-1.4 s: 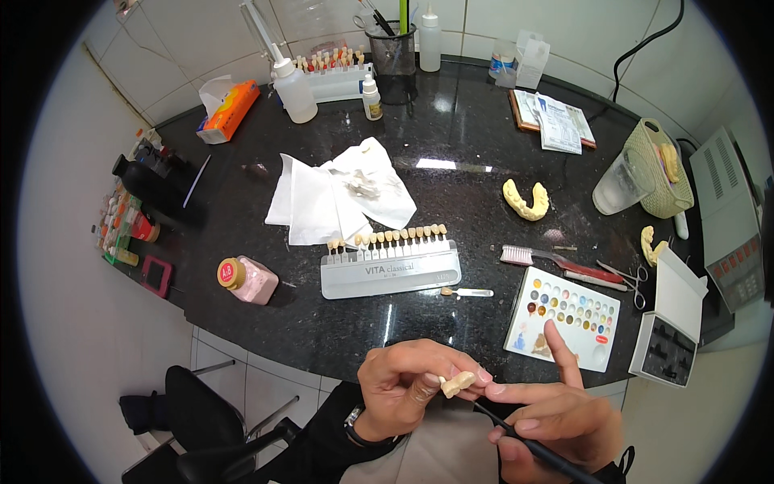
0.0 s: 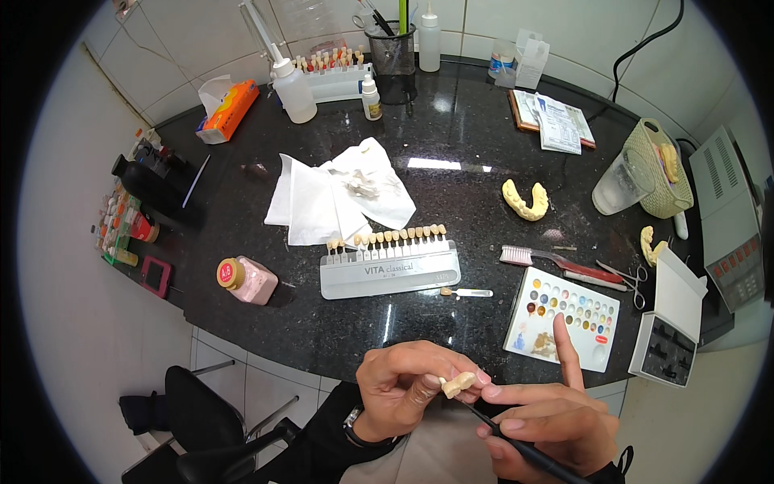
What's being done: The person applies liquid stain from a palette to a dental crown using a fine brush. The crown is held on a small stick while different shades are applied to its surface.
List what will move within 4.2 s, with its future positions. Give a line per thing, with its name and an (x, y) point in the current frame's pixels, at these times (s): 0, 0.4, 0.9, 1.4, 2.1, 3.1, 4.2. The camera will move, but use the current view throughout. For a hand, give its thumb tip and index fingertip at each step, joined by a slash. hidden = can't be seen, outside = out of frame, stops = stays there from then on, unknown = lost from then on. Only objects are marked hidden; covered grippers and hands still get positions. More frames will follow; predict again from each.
fine black brush: (524, 448) (522, 445) (525, 445) (528, 446) (543, 447) (548, 449) (556, 439)
left hand: (451, 379)/(442, 366) (451, 381)/(442, 364) (433, 380)/(455, 365) (431, 378)/(451, 363) (448, 379)/(442, 365) stops
right hand: (489, 434)/(524, 427) (484, 432)/(520, 422) (480, 436)/(518, 418) (484, 436)/(519, 424) (491, 431)/(526, 417) (499, 434)/(536, 427) (506, 426)/(528, 416)

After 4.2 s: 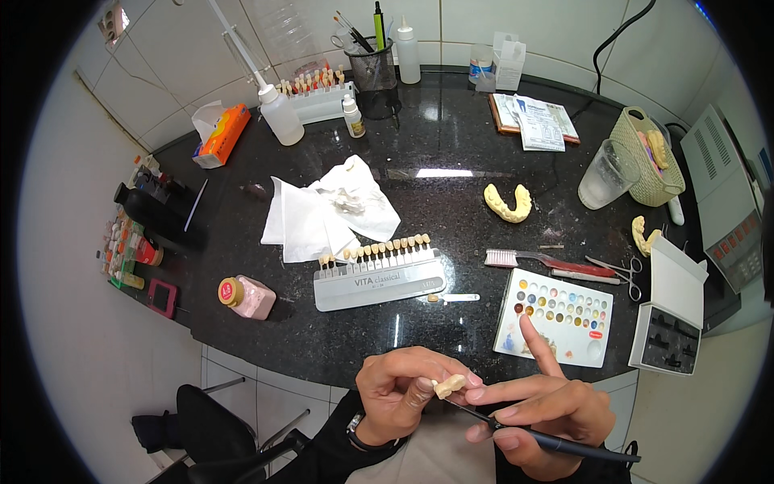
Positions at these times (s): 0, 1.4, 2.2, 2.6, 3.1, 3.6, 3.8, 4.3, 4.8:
dental crown on a small stick: (449, 386) (480, 348) (453, 411) (462, 433) (441, 389) (439, 371) (450, 379) (455, 344) (466, 328)
fine black brush: (538, 438) (544, 440) (596, 451) (579, 466) (560, 440) (569, 407) (572, 401) (578, 404) (575, 421)
left hand: (434, 381)/(434, 368) (458, 362)/(471, 348) (468, 399)/(466, 388) (473, 421)/(469, 411) (439, 386)/(434, 372) (432, 375)/(414, 356) (442, 382)/(429, 367) (447, 353)/(439, 349) (454, 341)/(449, 338)
right hand: (488, 425)/(508, 415) (496, 419)/(517, 414) (585, 431)/(593, 409) (561, 450)/(573, 430) (531, 422)/(550, 407) (542, 387)/(554, 371) (545, 383)/(559, 368) (554, 388)/(567, 369) (564, 401)/(566, 382)

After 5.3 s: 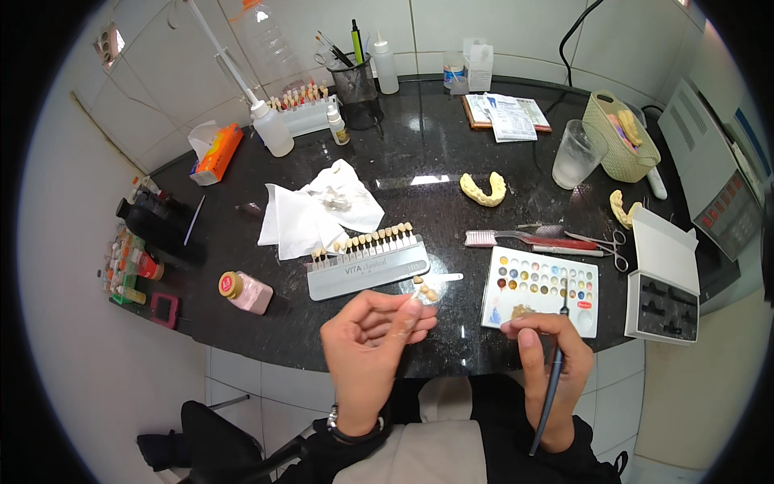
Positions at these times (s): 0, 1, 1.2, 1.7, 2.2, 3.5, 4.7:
dental crown on a small stick: (427, 294) (364, 271) (367, 267) (374, 265) (377, 259) (379, 273) (448, 272)
fine black brush: (556, 365) (462, 294) (472, 315) (450, 322) (436, 324) (477, 331) (505, 329)
single tooth shade tab: (438, 278) (439, 288) (449, 282) (415, 287) (407, 283) (419, 290) (419, 290)
left hand: (415, 302)/(412, 303) (346, 292)/(364, 292) (347, 291)/(365, 290) (360, 285)/(379, 278) (365, 282)/(382, 270) (370, 302)/(376, 292) (441, 297)/(452, 285)
right hand: (529, 331)/(524, 325) (480, 301)/(466, 285) (461, 312)/(468, 302) (407, 308)/(438, 303) (396, 304)/(430, 303) (438, 312)/(454, 298) (460, 311)/(472, 291)

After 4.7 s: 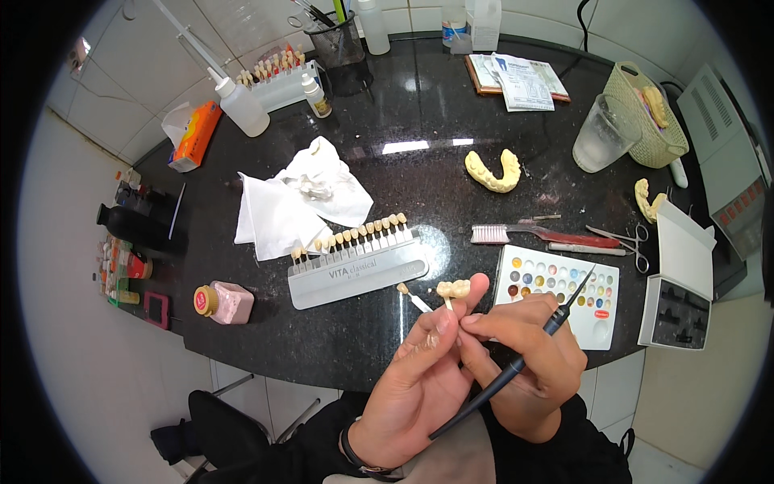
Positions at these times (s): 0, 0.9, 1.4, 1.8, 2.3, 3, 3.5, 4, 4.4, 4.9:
dental crown on a small stick: (452, 289) (482, 289) (441, 301) (462, 303) (475, 286) (475, 288) (480, 293) (513, 306) stops
fine black brush: (518, 364) (544, 364) (668, 335) (666, 283) (664, 276) (662, 272) (658, 271) (575, 364) stops
left hand: (444, 321)/(456, 307) (467, 328)/(489, 316) (419, 330)/(440, 318) (457, 326)/(466, 314) (475, 307)/(485, 303) (476, 310)/(486, 304) (484, 323)/(490, 297) (496, 337)/(510, 331) stops
right hand: (466, 335)/(482, 319) (484, 337)/(507, 325) (678, 314)/(664, 296) (629, 280)/(635, 275) (616, 277)/(624, 275) (613, 280)/(623, 272) (645, 268)/(643, 271) (564, 373)/(589, 345) stops

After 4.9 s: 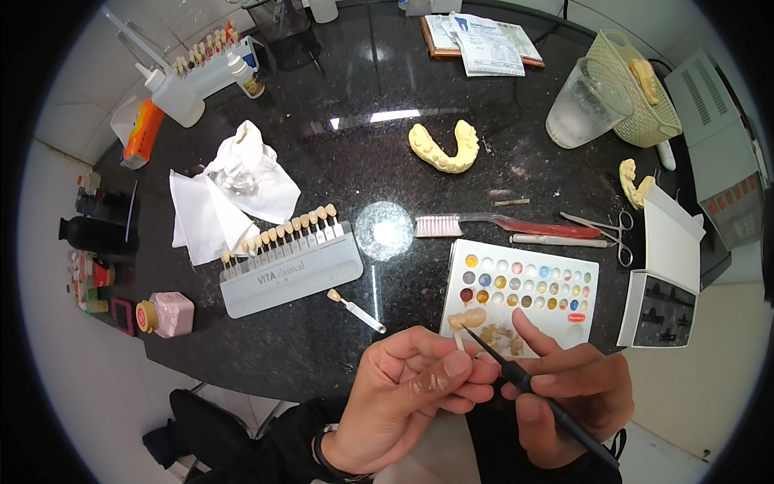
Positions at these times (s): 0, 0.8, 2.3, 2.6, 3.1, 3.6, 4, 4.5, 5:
dental crown on a small stick: (466, 319) (470, 328) (433, 311) (434, 307) (430, 311) (459, 302) (464, 311) (465, 317) (468, 319)
fine black brush: (542, 398) (557, 409) (653, 275) (652, 263) (652, 256) (606, 351) (546, 391) (545, 402) (549, 400)
left hand: (440, 364)/(459, 349) (445, 370)/(458, 354) (421, 348)/(435, 325) (429, 342)/(443, 314) (430, 346)/(436, 297) (444, 337)/(457, 322) (442, 356)/(462, 342) (438, 365)/(455, 348) (443, 364)/(459, 350)
right hand: (523, 407)/(555, 377) (537, 419)/(565, 384) (598, 278)/(607, 271) (594, 275)/(606, 267) (594, 273)/(609, 264) (590, 370)/(611, 341) (524, 401)/(563, 372) (518, 408)/(557, 384) (521, 405)/(563, 384)

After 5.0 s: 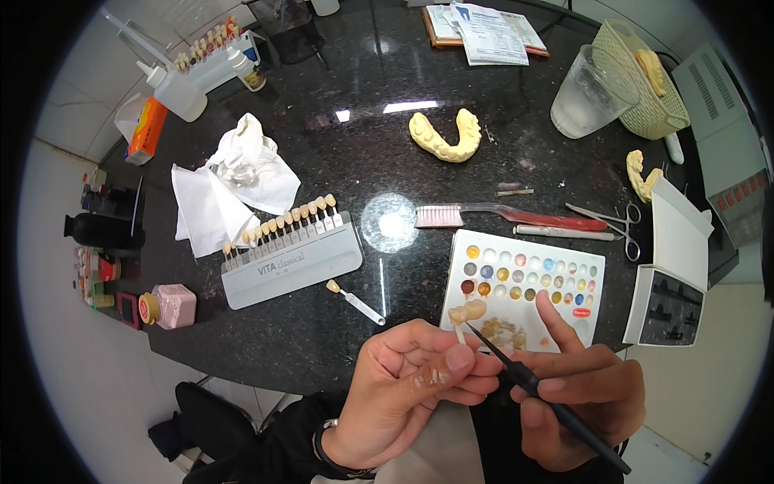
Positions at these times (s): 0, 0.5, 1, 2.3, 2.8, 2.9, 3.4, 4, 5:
dental crown on a small stick: (467, 312) (468, 314) (469, 313) (469, 319) (471, 320) (472, 321) (472, 322) (473, 326) (475, 328)
fine black brush: (549, 399) (550, 401) (554, 401) (571, 401) (569, 405) (571, 405) (575, 398) (579, 400) (584, 400)
right hand: (520, 403)/(564, 382) (522, 402)/(555, 387) (526, 402)/(550, 390) (533, 401)/(565, 382) (534, 403)/(564, 384) (536, 404)/(570, 384) (541, 399)/(574, 373) (557, 402)/(585, 371) (577, 402)/(590, 369)

